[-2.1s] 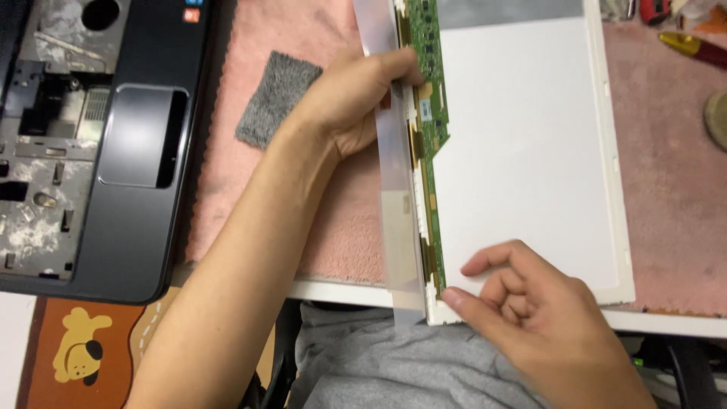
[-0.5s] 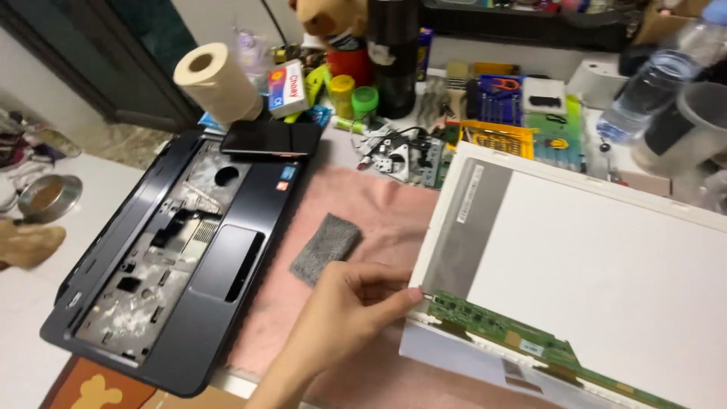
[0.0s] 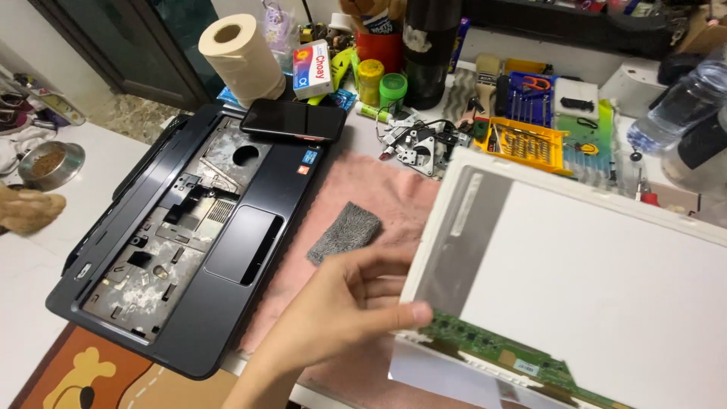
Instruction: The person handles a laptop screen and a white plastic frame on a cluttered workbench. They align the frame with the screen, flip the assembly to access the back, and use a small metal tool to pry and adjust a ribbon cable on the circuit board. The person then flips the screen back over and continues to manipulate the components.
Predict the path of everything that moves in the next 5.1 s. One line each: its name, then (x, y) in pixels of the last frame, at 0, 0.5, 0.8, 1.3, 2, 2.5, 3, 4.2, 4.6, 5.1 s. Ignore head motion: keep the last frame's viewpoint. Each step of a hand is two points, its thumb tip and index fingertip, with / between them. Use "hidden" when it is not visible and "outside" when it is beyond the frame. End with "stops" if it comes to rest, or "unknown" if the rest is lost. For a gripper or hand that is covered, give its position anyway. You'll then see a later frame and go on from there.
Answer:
laptop LCD panel with white frame: (585, 295) (586, 327) (604, 345) (641, 394) (605, 379) (568, 383) (517, 338) (569, 306) (529, 330) (525, 322)
left hand: (425, 307)/(432, 268) (417, 228)/(439, 232) (463, 233)/(461, 209) (640, 345)/(599, 327) (468, 286)/(476, 269) unknown

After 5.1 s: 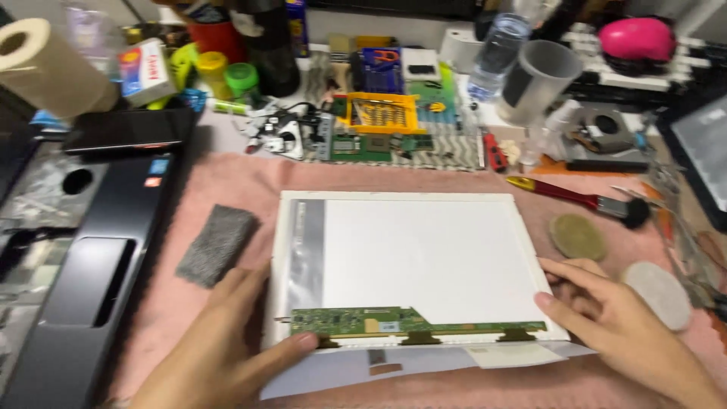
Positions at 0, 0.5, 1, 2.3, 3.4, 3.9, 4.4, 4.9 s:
small brass pry tool: hidden hidden hidden (360, 135) (313, 283) (308, 285) (299, 274) (296, 274)
left hand: (313, 341)/(286, 240) (204, 256)/(199, 244) (202, 240)/(183, 202) (314, 324)/(285, 302) (285, 333)/(274, 331) stops
right hand: (538, 300)/(533, 262) (519, 312)/(507, 276) (449, 183)/(449, 190) (358, 164)/(344, 136) (312, 298)/(309, 298) (306, 299)/(302, 299) (301, 293)/(286, 272) (297, 296)/(279, 270)

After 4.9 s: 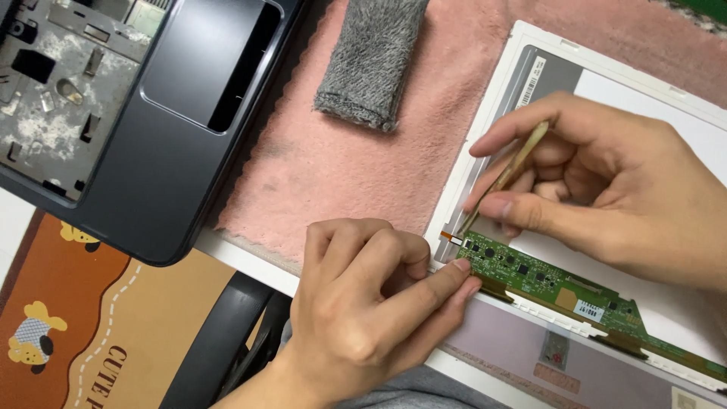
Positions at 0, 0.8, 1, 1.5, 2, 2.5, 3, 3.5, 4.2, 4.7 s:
small brass pry tool: (504, 177) (496, 184) (495, 181) (494, 178) (489, 180) (489, 180) (492, 183) (504, 177) (549, 198) (533, 295)
left hand: (473, 276)/(464, 266) (473, 278)/(466, 265) (473, 279)/(465, 268) (475, 280)/(469, 268) (475, 280)/(469, 269) (481, 276)/(447, 246) (481, 276)/(452, 244) (484, 276)/(454, 247) (476, 282)/(452, 246) (446, 286)/(462, 245)
right hand: (490, 211)/(475, 158) (479, 217)/(465, 165) (476, 218)/(471, 174) (475, 213)/(477, 180) (470, 212)/(475, 181) (471, 214)/(478, 183) (476, 215)/(475, 184) (488, 208)/(487, 175) (529, 230)/(503, 188) (556, 300)/(516, 258)

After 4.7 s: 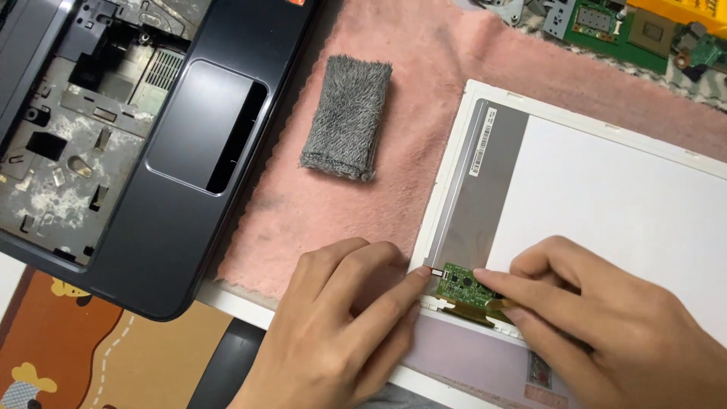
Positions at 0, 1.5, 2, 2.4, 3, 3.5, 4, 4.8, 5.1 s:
laptop LCD panel with white frame: (613, 244) (613, 244) (613, 244) (613, 244) (613, 244) (613, 244) (592, 248) (585, 238) (598, 237)
small brass pry tool: (500, 309) (490, 339) (488, 339) (557, 309) outside outside stops
left hand: (412, 307)/(422, 269) (414, 315)/(433, 268) (413, 309)/(431, 268) (445, 380)/(433, 264) (477, 287)/(488, 253) (610, 329)/(603, 295) (676, 199)/(674, 154) (710, 88)/(617, 129) outside/(668, 132)
right hand: (516, 312)/(478, 276) (490, 329)/(456, 274) (492, 327)/(449, 275) (542, 315)/(509, 274) outside outside outside (706, 395)/(721, 353) (711, 400)/outside

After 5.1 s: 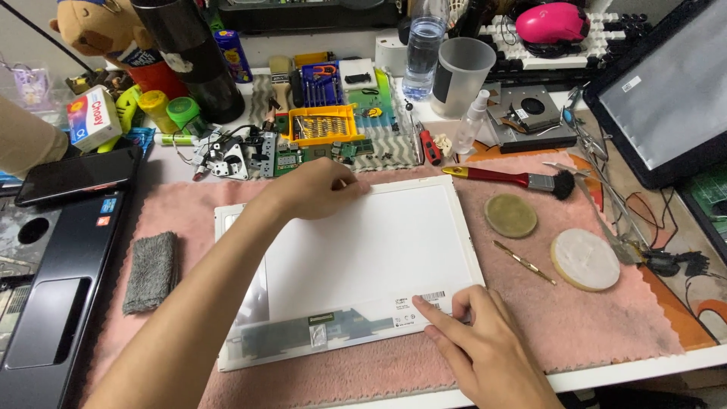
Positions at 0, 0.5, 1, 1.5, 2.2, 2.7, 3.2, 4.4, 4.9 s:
laptop LCD panel with white frame: (346, 270) (352, 264) (422, 309) (405, 305) (343, 358) (348, 333) (351, 299) (336, 314) (332, 323)
long metal hinge bracket: (610, 190) (610, 190) (610, 190) (610, 190) (610, 190) (610, 190) (617, 194) (628, 149) (396, 198)
left hand: (368, 184)/(346, 200) (324, 164)/(291, 197) (327, 316)/(336, 288) (307, 321)/(320, 300) (261, 239)/(296, 226) (276, 259)/(303, 270) (280, 261)/(304, 263) (267, 261)/(277, 246) (221, 216)/(262, 200)
right hand: (433, 332)/(414, 299) (466, 305)/(460, 259) (483, 241)/(475, 214) (472, 237)/(463, 208) (419, 301)/(405, 283) (476, 292)/(457, 268) (641, 230)/(650, 232) (718, 180)/(683, 178) (460, 201)/(434, 186)

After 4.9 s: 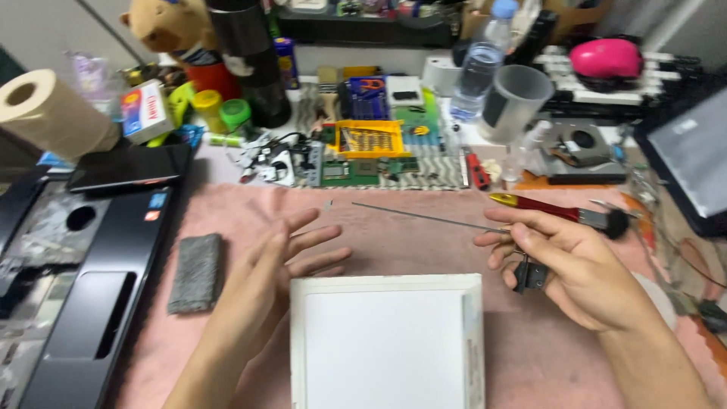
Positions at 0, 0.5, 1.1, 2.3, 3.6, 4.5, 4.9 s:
laptop LCD panel with white frame: (386, 354) (386, 354) (386, 354) (425, 266) (392, 253) (391, 286) (392, 280)
long metal hinge bracket: (437, 219) (402, 231) (411, 226) (662, 233) stops
left hand: (283, 225)/(317, 211) (299, 228)/(314, 221) (288, 234)/(313, 224) (268, 227)/(297, 206) (267, 167)/(290, 164) (303, 252)/(306, 219) (312, 250)/(317, 223)
right hand: (518, 233)/(488, 214) (481, 241)/(464, 223) (498, 246)/(492, 227) (555, 314)/(529, 275) (513, 269)/(523, 223) (490, 308)/(488, 289) (489, 305)/(488, 288)

